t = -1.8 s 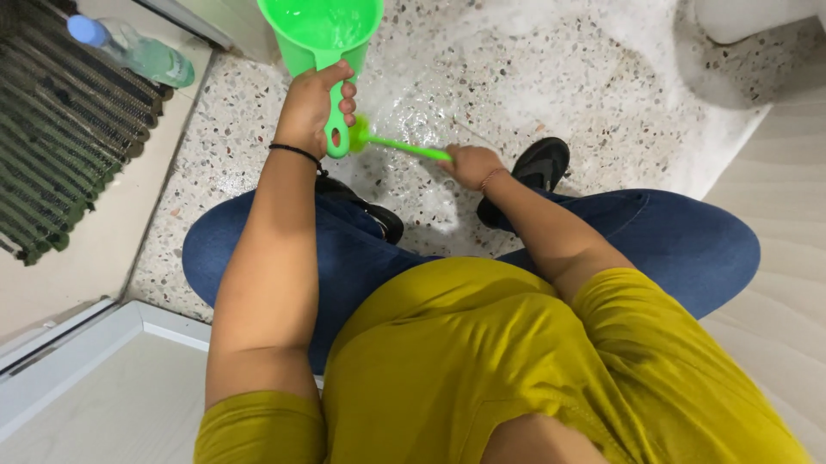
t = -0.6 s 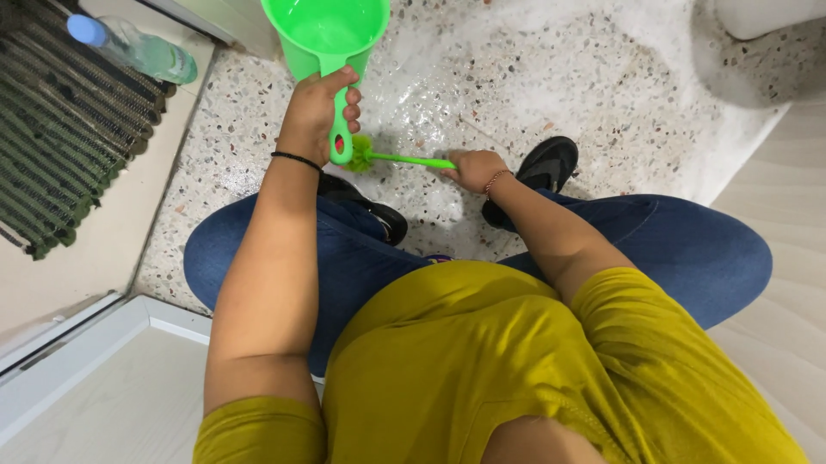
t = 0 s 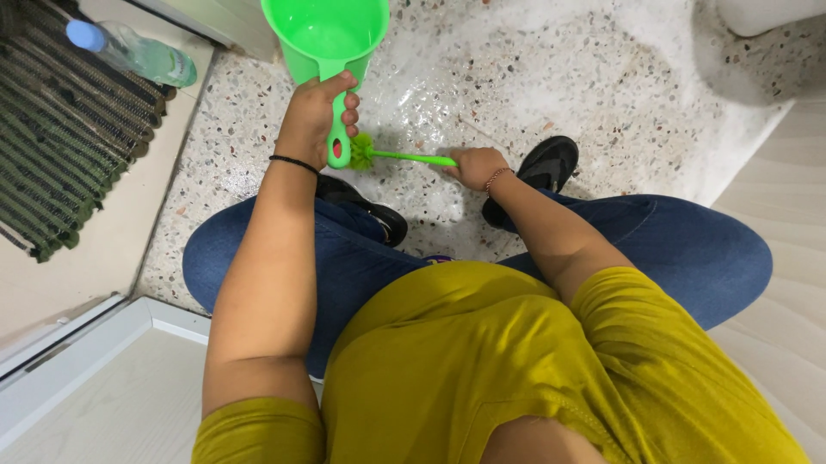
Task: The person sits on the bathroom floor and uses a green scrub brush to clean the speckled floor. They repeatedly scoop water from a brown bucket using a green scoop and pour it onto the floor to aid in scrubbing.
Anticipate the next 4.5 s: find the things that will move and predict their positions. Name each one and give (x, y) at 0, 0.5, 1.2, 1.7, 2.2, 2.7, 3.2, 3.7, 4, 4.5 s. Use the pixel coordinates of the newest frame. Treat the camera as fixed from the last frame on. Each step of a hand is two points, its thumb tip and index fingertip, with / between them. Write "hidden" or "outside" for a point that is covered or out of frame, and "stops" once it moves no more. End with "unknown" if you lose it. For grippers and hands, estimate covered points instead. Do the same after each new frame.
green plastic water scoop: (327, 41) (328, 42) (332, 36) (335, 30) (333, 28) (327, 30) (326, 35) (329, 32) (331, 21) (322, 61)
green scrub brush with pink tip: (390, 155) (408, 126) (436, 66) (478, 32) (466, 34) (486, 24) (497, 9) (518, 27) outside (717, 136)
left hand: (350, 73)/(353, 82) (351, 74)/(351, 85) (352, 82)/(354, 87) (352, 83)/(352, 89) (351, 82)/(351, 87) (352, 80)/(352, 85) (345, 84)/(345, 90) (349, 82)/(348, 88) (351, 70)/(350, 76) (333, 99)/(339, 110)
right hand: (444, 171)/(452, 161) (460, 145)/(471, 138) (482, 113)/(490, 113) (510, 98)/(519, 98) (498, 96)/(508, 106) (497, 96)/(505, 104) (499, 81)/(510, 93) (530, 90)/(543, 105) (744, 30)/(771, 37) (682, 175)/(666, 186)

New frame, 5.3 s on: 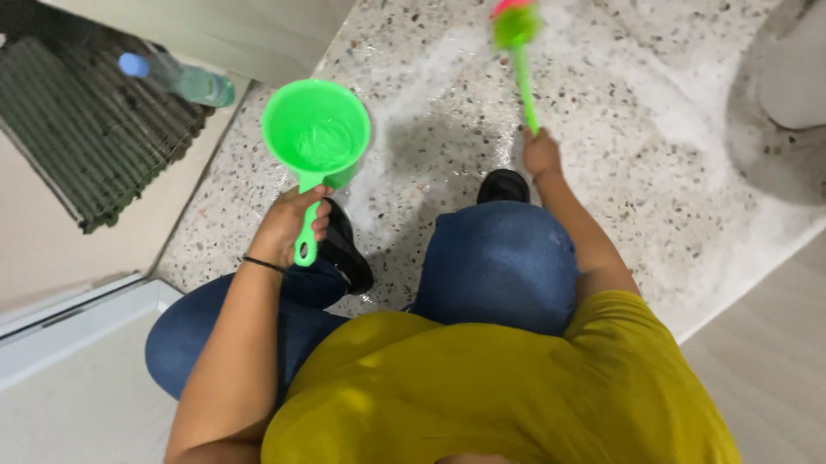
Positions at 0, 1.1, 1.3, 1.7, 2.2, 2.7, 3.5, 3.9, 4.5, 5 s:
green plastic water scoop: (316, 144) (310, 156) (306, 152) (311, 153) (326, 117) (295, 152) (298, 150) (298, 152) (306, 149) (311, 136)
green scrub brush with pink tip: (521, 64) (448, 34) (416, 108) (464, 90) (456, 112) (513, 89) (436, 81) (400, 166) (502, 83) (533, 106)
left hand: (321, 191)/(328, 195) (317, 196)/(321, 200) (314, 193)/(316, 195) (320, 178)/(320, 184) (328, 149)/(328, 159) (296, 193)/(310, 199) (301, 194)/(312, 198) (302, 196)/(312, 200) (307, 189)/(317, 193) (314, 178)/(322, 183)
right hand: (520, 131)/(526, 138) (481, 96)/(494, 101) (469, 136)/(482, 137) (505, 147)/(517, 156) (501, 164)/(510, 168) (556, 141)/(568, 147) (491, 113)/(502, 100) (462, 161)/(461, 149) (534, 136)/(539, 137) (572, 164)/(580, 168)

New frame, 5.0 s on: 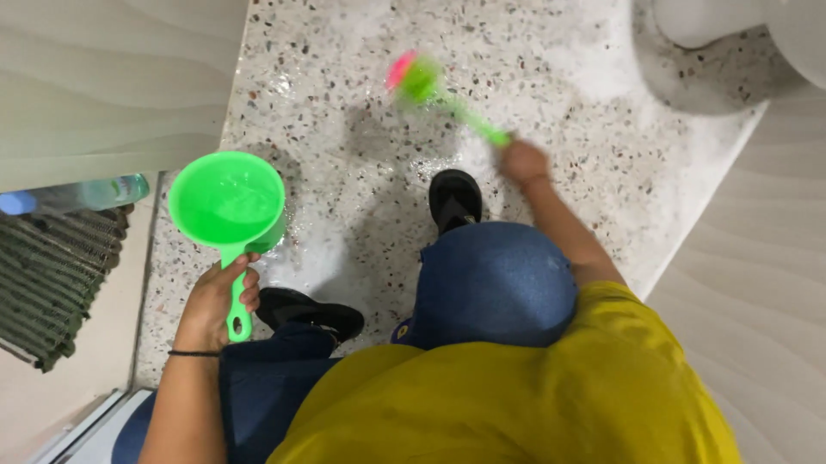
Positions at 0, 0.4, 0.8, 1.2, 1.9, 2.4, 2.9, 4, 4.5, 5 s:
green plastic water scoop: (228, 217) (238, 215) (236, 219) (226, 226) (217, 233) (220, 241) (211, 220) (242, 186) (242, 210) (214, 249)
green scrub brush with pink tip: (448, 102) (577, 88) (598, 61) (358, 184) (344, 75) (337, 98) (347, 140) (355, 215) (380, 140) (530, 49)
left hand: (246, 257)/(258, 258) (253, 256)/(263, 257) (249, 262)/(261, 261) (244, 269)/(256, 268) (239, 277)/(253, 275) (244, 284)/(256, 283) (235, 269)/(245, 269) (272, 204)/(270, 212) (243, 254)/(256, 255) (231, 295)/(248, 292)
right hand: (502, 147)/(512, 147) (543, 150)/(537, 165) (550, 119)/(549, 131) (420, 170)/(425, 157) (407, 109)/(415, 101) (400, 128)/(410, 121) (410, 158)/(414, 146) (411, 217)/(425, 212) (438, 162)/(446, 153) (509, 116)/(506, 124)

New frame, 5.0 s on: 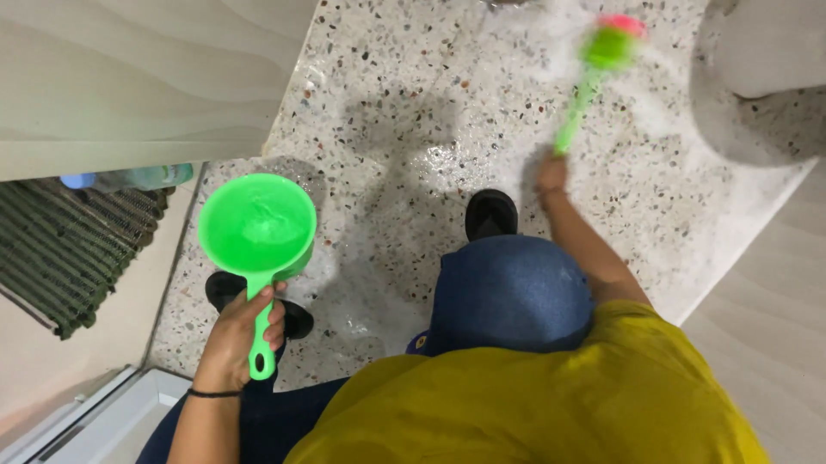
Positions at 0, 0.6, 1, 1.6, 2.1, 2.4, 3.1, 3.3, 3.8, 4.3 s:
green plastic water scoop: (258, 242) (256, 242) (248, 247) (251, 244) (259, 229) (259, 225) (257, 224) (258, 228) (250, 236) (241, 235)
green scrub brush with pink tip: (589, 85) (397, 93) (438, 51) (371, 187) (407, 188) (602, 141) (559, 93) (574, 82) (442, 60) (419, 60)
left hand: (268, 290)/(283, 289) (268, 293)/(285, 289) (261, 297)/(278, 293) (263, 294)/(280, 289) (269, 279)/(283, 277) (266, 276)/(281, 274) (267, 272)/(282, 269) (268, 274)/(284, 273) (263, 283)/(280, 280) (257, 286)/(271, 281)
right hand: (557, 148)/(551, 155) (454, 139)/(466, 138) (465, 105)/(476, 110) (436, 197)/(437, 182) (474, 210)/(482, 211) (586, 207)/(591, 217) (558, 156)/(566, 164) (548, 152)/(549, 162) (471, 122)/(487, 128) (448, 114)/(467, 119)

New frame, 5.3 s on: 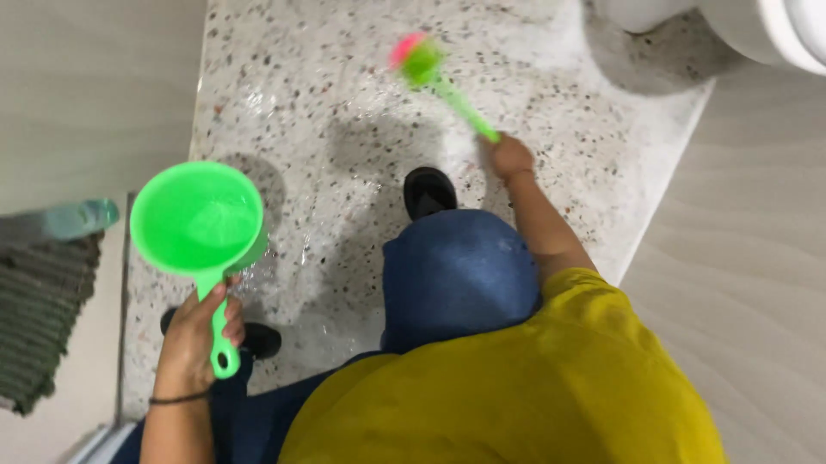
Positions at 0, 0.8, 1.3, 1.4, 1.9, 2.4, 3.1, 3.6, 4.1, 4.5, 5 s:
green plastic water scoop: (200, 236) (187, 236) (418, 109) (458, 114) (413, 130) (163, 120) (217, 143) (231, 196) (270, 157) (260, 130) (142, 269)
green scrub brush with pink tip: (444, 88) (624, 144) (569, 276) (561, 285) (478, 189) (512, 343) (564, 240) (513, 135) (474, 114) (486, 104) (491, 70)
left hand: (220, 285)/(236, 281) (202, 284)/(219, 281) (407, 146)/(402, 154) (450, 145)/(444, 154) (384, 177)/(384, 180) (162, 188)/(177, 185) (209, 211)/(218, 210) (228, 243)/(236, 245) (288, 198)/(284, 202) (277, 170)/(279, 174) (168, 325)/(189, 317)
right hand: (483, 140)/(495, 145) (585, 191)/(578, 202) (541, 309)/(529, 320) (533, 319)/(521, 329) (494, 240)/(494, 243) (492, 368)/(486, 380) (526, 267)/(515, 275) (509, 201)/(510, 202) (482, 178)/(483, 188) (472, 170)/(467, 182) (486, 139)/(494, 151)

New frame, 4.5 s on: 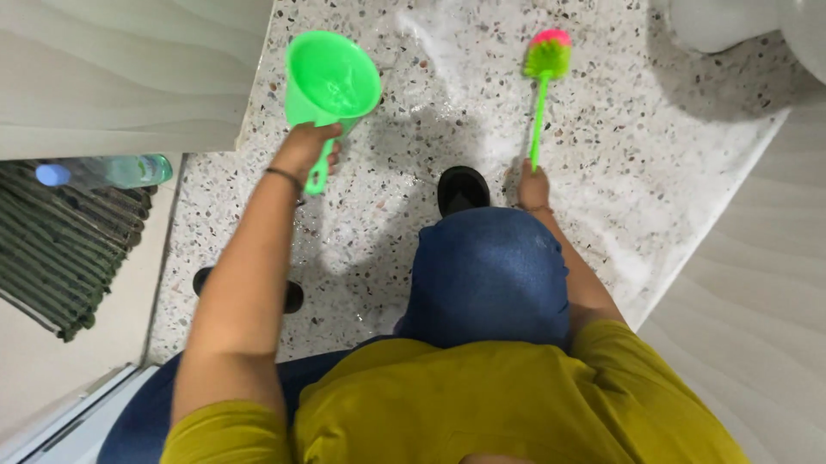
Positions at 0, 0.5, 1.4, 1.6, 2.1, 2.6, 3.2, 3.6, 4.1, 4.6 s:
green plastic water scoop: (329, 90) (217, 191) (216, 192) (217, 190) (225, 182) (233, 172) (235, 164) (231, 163) (237, 178) (247, 192)
green scrub brush with pink tip: (542, 94) (551, 63) (377, 163) (497, 67) (465, 103) (425, 158) (598, 175) (669, 230) (574, 144) (432, 135)
left hand: (338, 128)/(339, 134) (230, 243)/(248, 242) (237, 242)/(251, 239) (235, 241)/(251, 238) (242, 233)/(257, 229) (245, 224)/(262, 222) (243, 219)/(259, 218) (239, 219)/(255, 216) (246, 230)/(261, 226) (258, 238)/(271, 237)
right hand: (521, 160)/(515, 172) (539, 131)/(546, 145) (434, 163)/(446, 159) (505, 131)/(515, 140) (503, 159)/(511, 162) (481, 196)/(489, 197) (565, 228)/(558, 244) (607, 253)/(603, 254) (553, 197)/(552, 210) (484, 167)/(497, 169)

